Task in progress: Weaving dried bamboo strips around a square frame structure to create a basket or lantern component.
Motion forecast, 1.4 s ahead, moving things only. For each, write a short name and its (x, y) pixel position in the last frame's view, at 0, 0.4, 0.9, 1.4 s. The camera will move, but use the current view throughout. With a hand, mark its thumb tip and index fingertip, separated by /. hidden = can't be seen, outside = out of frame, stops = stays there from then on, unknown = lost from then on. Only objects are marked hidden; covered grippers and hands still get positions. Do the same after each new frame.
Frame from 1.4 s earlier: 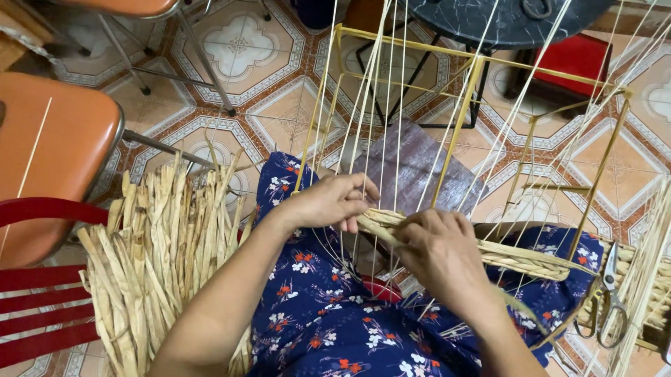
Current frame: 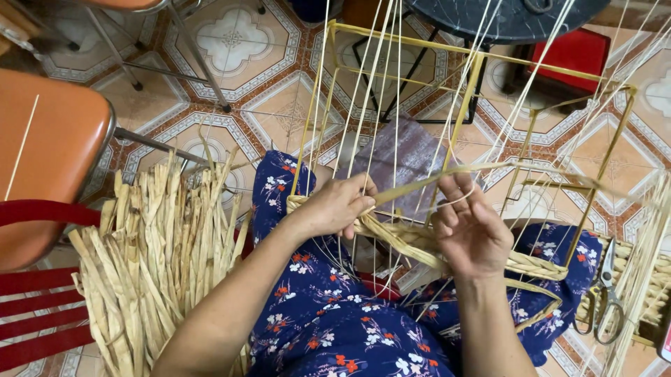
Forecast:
long dried weaving strip: (477, 168) (507, 135) (503, 169) (507, 265)
left hand: (371, 199)/(370, 199) (371, 203)/(370, 203) (380, 209)/(380, 209) (364, 192)/(360, 185)
right hand: (473, 208)/(456, 172) (472, 215)/(470, 175) (443, 246)/(451, 230) (457, 249)/(469, 240)

